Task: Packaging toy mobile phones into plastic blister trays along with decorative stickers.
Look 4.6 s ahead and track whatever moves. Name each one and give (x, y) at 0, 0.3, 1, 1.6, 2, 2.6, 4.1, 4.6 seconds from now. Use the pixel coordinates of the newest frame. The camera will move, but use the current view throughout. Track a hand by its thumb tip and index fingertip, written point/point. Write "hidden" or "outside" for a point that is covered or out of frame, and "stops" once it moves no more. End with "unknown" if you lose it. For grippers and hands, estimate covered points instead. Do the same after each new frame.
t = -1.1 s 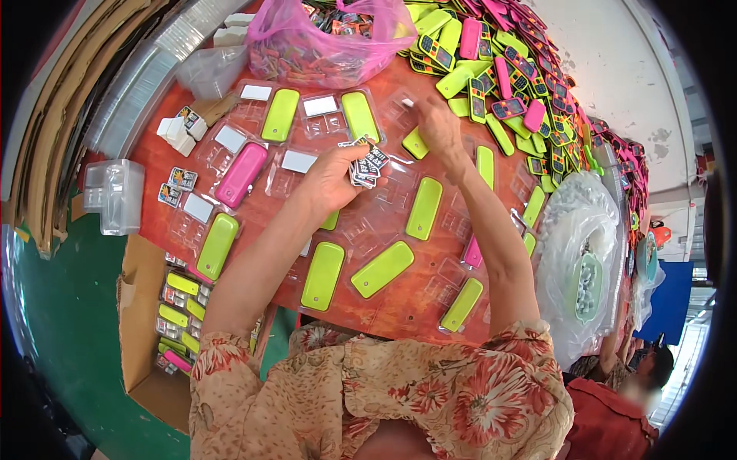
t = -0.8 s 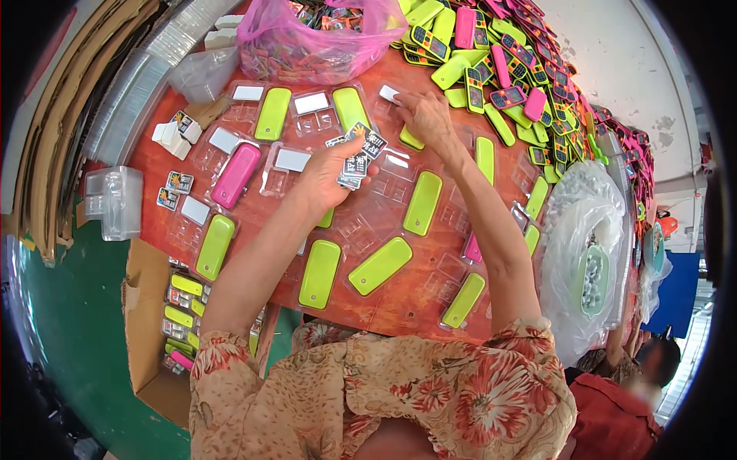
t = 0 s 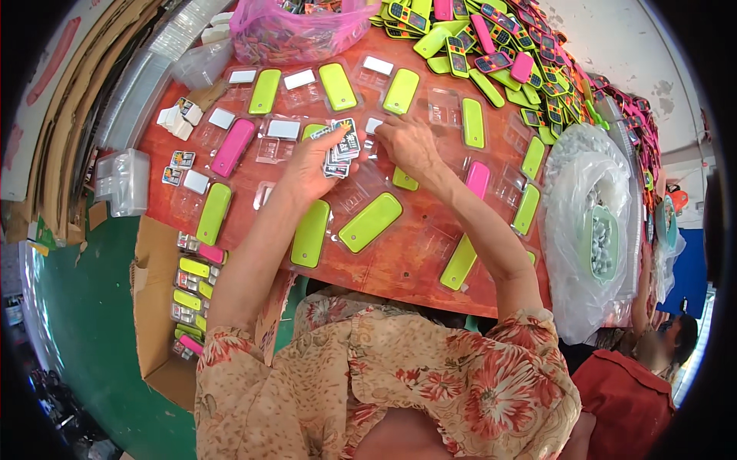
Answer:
stack of printed stickers: (340, 148) (366, 147) (406, 131) (398, 132) (401, 135) (420, 132) (445, 191) (467, 212)
white-backed sticker: hidden (374, 123) (452, 83) (431, 103) (433, 109) (446, 97) stops
white-backed sticker: hidden hidden hidden hidden hidden (425, 110) (517, 126) (517, 126)
white-backed sticker: hidden hidden hidden hidden hidden hidden (503, 165) (515, 177)
left hand: (345, 129)/(356, 129) (371, 126)/(378, 127) (419, 107)/(417, 109) (406, 114)/(410, 115) (406, 116)/(409, 121) (428, 110)/(430, 117) (457, 180)/(458, 180) (486, 205)/(483, 205)
right hand: (388, 139)/(387, 136) (378, 141)/(376, 134) (459, 90)/(457, 85) (450, 118)/(447, 109) (446, 123)/(447, 118) (431, 118)/(429, 110) (507, 177)/(508, 174) (499, 205)/(495, 201)

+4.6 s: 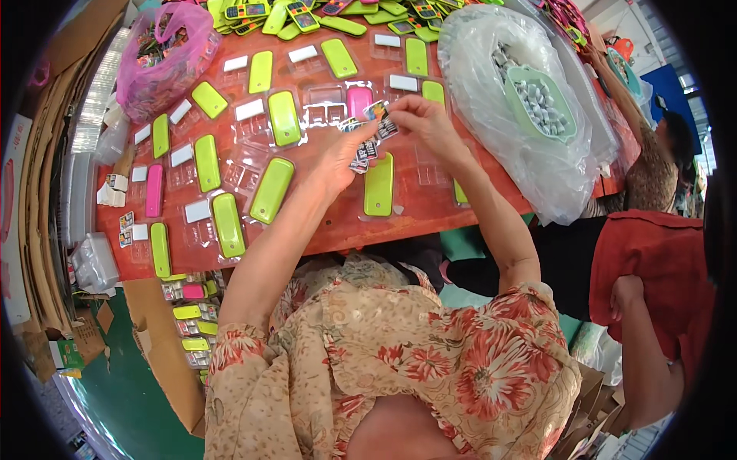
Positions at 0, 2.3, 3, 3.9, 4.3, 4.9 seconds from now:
stack of printed stickers: (366, 140) (267, 210) (250, 214) (142, 260) (131, 249) (130, 258)
white-backed sticker: (377, 112) (432, 152) (432, 152) (432, 152) (432, 152) hidden
left hand: (379, 123)/(381, 126) (272, 197)/(274, 184) (261, 202)/(264, 186) (122, 257)/(126, 246) (134, 263)/(135, 261) (163, 261)/(147, 259)
right hand: (394, 117)/(390, 116) (300, 147)/(293, 140) (250, 172)/(240, 156) (147, 255)/(143, 244) (133, 240)/(131, 231) (157, 247)/(147, 243)

